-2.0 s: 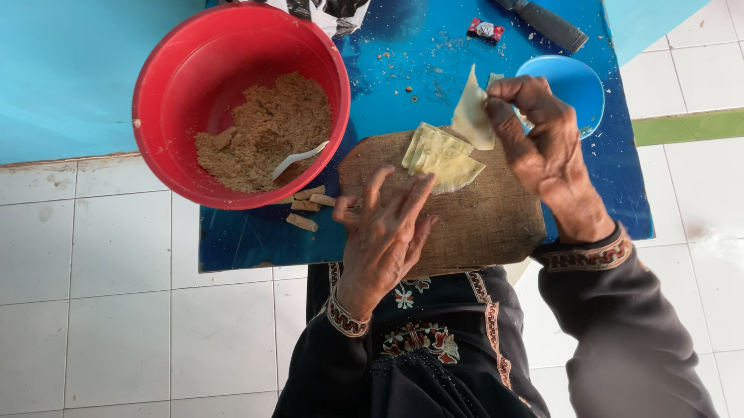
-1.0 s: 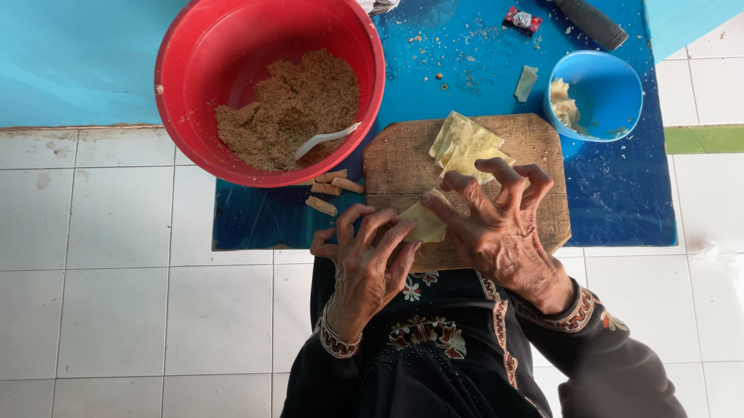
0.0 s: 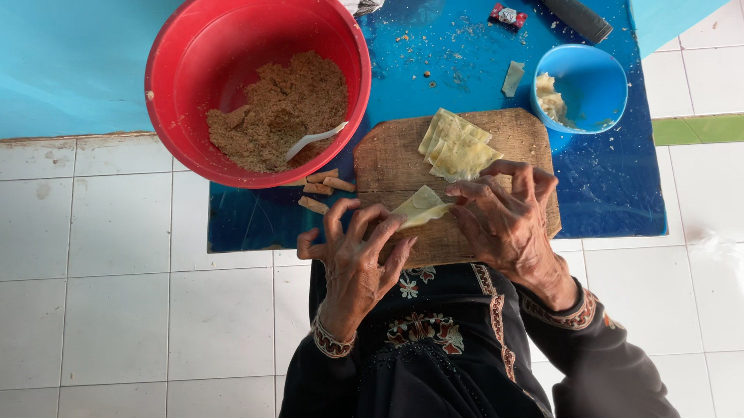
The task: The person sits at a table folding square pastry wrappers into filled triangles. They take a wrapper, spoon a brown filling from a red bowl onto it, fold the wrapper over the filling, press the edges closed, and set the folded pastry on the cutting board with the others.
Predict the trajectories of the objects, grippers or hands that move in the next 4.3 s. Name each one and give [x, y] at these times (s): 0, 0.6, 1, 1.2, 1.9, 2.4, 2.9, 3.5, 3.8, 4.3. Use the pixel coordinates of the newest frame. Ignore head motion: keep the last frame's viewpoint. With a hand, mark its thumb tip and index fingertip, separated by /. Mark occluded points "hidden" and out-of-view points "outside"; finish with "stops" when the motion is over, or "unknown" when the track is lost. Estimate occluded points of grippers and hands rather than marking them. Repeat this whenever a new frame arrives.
white plastic spoon: [312, 139] [312, 139] [312, 139] [312, 139] [312, 139] [312, 139] [298, 119] [274, 99] [294, 94] [433, 188]
left hand: [414, 243]/[403, 222] [406, 241]/[401, 227] [407, 241]/[404, 228] [421, 253]/[404, 237] [421, 249]/[411, 241] [420, 243]/[409, 234] [424, 240]/[414, 219] [426, 241]/[415, 219] [420, 238]/[413, 219] [409, 235]/[401, 234]
right hand: [450, 215]/[453, 190] [431, 227]/[423, 211] [443, 244]/[442, 240] [444, 252]/[444, 240] [455, 240]/[433, 212] [464, 213]/[456, 187] [316, 118]/[313, 119] [277, 80]/[280, 79] [295, 77]/[303, 78] [450, 178]/[445, 171]

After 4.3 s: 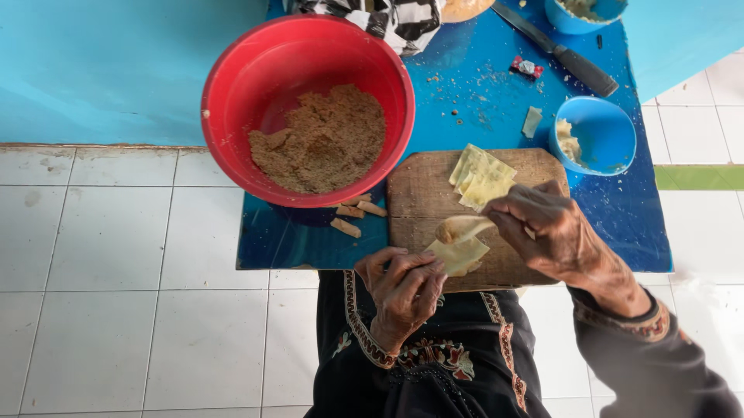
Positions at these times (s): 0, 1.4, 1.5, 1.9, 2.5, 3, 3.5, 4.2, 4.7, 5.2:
white plastic spoon: [471, 225] [426, 176] [369, 158] [340, 161] stops
left hand: [444, 270]/[436, 268] [428, 275]/[408, 252] [427, 274]/[415, 256] [425, 272]/[417, 260] [425, 268]/[421, 263] [439, 272]/[434, 259] [448, 282]/[450, 269] [454, 286]/[454, 263] [444, 269]/[451, 253] [447, 269]/[451, 257]
right hand: [491, 218]/[487, 211] [467, 199]/[464, 183] [410, 202]/[406, 155] [491, 250]/[480, 229] [488, 265]/[490, 253] [475, 269]/[476, 259] [471, 276]/[472, 263] [472, 278]/[466, 260] [468, 268]/[471, 257] [479, 275]/[464, 248]

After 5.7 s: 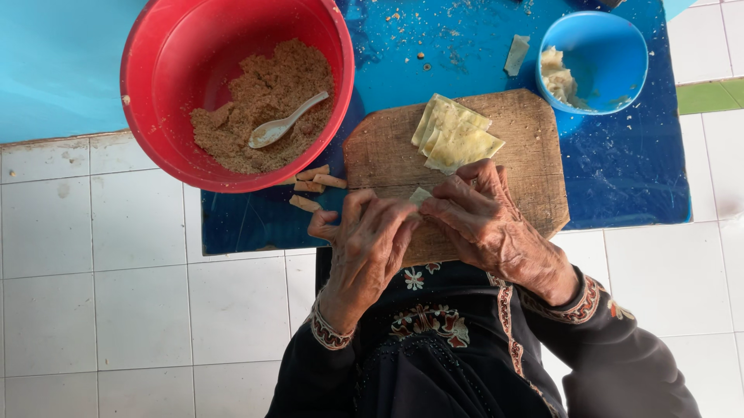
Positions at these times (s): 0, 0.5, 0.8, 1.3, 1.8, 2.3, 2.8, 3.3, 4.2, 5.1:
thin pale pastry wrapper: [420, 200] [419, 198] [419, 197] [413, 189] [407, 175] [359, 177] [315, 178] [314, 181] stops
thin pale pastry wrapper: hidden hidden hidden hidden hidden hidden [456, 133] [458, 134] [452, 128] [473, 92]
left hand: [414, 225]/[412, 206] [411, 225]/[412, 206] [409, 221]/[412, 205] [410, 212]/[408, 186] [382, 249]/[355, 222] [391, 260]/[387, 235] [313, 189]/[292, 165] [344, 189]/[335, 169] [413, 173]/[432, 129] [435, 179]/[437, 143]
right hand: [431, 224]/[421, 209] [439, 222]/[426, 200] [436, 215]/[426, 195] [441, 210]/[426, 188] [416, 192]/[409, 153] [392, 263]/[393, 227] [471, 175]/[472, 158] [466, 173]/[467, 154] [468, 166]/[467, 149] [500, 82]/[503, 80]

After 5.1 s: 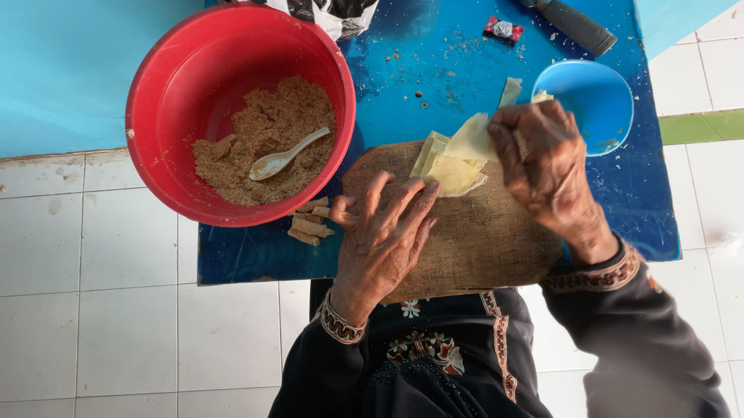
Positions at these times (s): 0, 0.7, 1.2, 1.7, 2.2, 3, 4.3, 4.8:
thin pale pastry wrapper: [471, 140] [464, 159] [406, 224] [397, 226] stops
left hand: [433, 222]/[435, 188] [425, 224]/[397, 162] [386, 261]/[386, 250] [373, 266]/[352, 248] [360, 251]/[340, 233] [289, 254]/[284, 242] [219, 208]/[163, 182] [219, 211]/[165, 184]
right hand: [497, 132]/[500, 130] [467, 187]/[463, 171] [422, 262]/[410, 244] [448, 225]/[446, 207] [433, 225]/[436, 201] [420, 205]/[423, 185] [285, 143]/[286, 136] [279, 144]/[274, 140]

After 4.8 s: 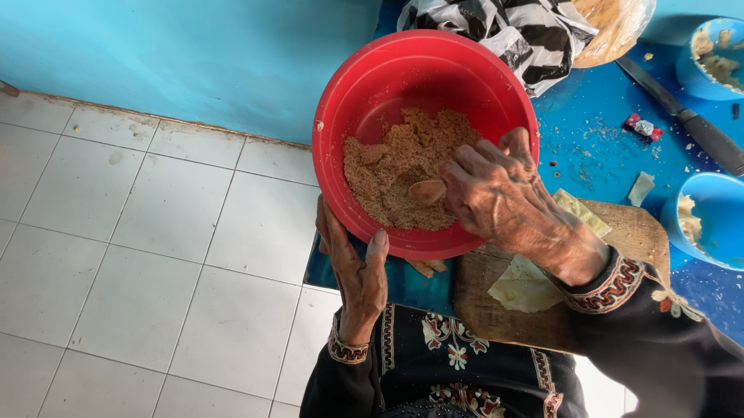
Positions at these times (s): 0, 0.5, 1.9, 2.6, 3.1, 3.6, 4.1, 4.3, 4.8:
white plastic spoon: [432, 189] [453, 186] [550, 299] [562, 287] [434, 198] stops
left hand: [381, 235]/[329, 192] [383, 231]/[326, 193] [502, 327]/[496, 309] [502, 321]/[493, 301] [505, 327]/[493, 306] [501, 319]/[496, 312] [514, 320]/[513, 312] [520, 318]/[522, 311] [523, 322]/[521, 306]
right hand: [456, 188]/[455, 183] [482, 176]/[482, 176] [607, 328]/[605, 309] [616, 302]/[617, 293] [490, 232]/[478, 196] [574, 325]/[587, 311] [559, 326]/[571, 313] [561, 327]/[566, 316] [548, 322]/[559, 313]

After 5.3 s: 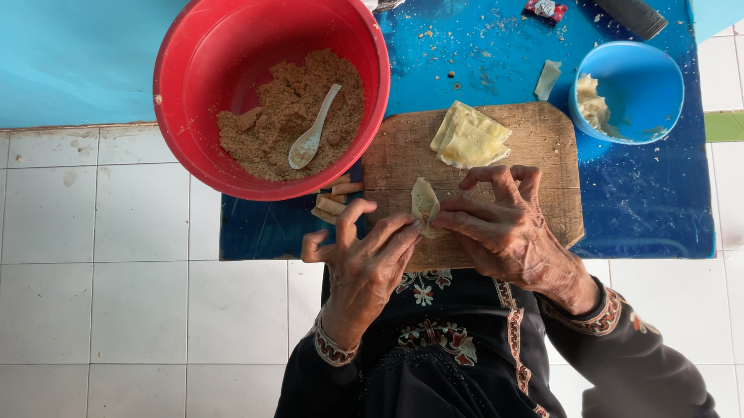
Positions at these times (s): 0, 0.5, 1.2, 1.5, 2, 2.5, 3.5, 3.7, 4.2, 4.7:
thin pale pastry wrapper: [425, 207] [423, 201] [422, 197] [421, 196] [422, 197] [421, 193] [420, 186] [420, 186] [408, 176] [367, 232]
left hand: [418, 238]/[418, 226] [420, 237]/[413, 218] [415, 224]/[415, 207] [414, 222]/[416, 209] [415, 225]/[417, 208] [416, 226]/[419, 201] [409, 209]/[415, 191] [409, 210]/[414, 184] [401, 219]/[384, 183] [378, 260]/[368, 236]
right hand: [448, 237]/[436, 218] [437, 231]/[428, 205] [435, 224]/[433, 210] [437, 222]/[431, 210] [439, 221]/[429, 204] [437, 221]/[430, 200] [440, 207]/[428, 183] [437, 203]/[430, 182] [421, 200]/[414, 162] [380, 248]/[373, 225]

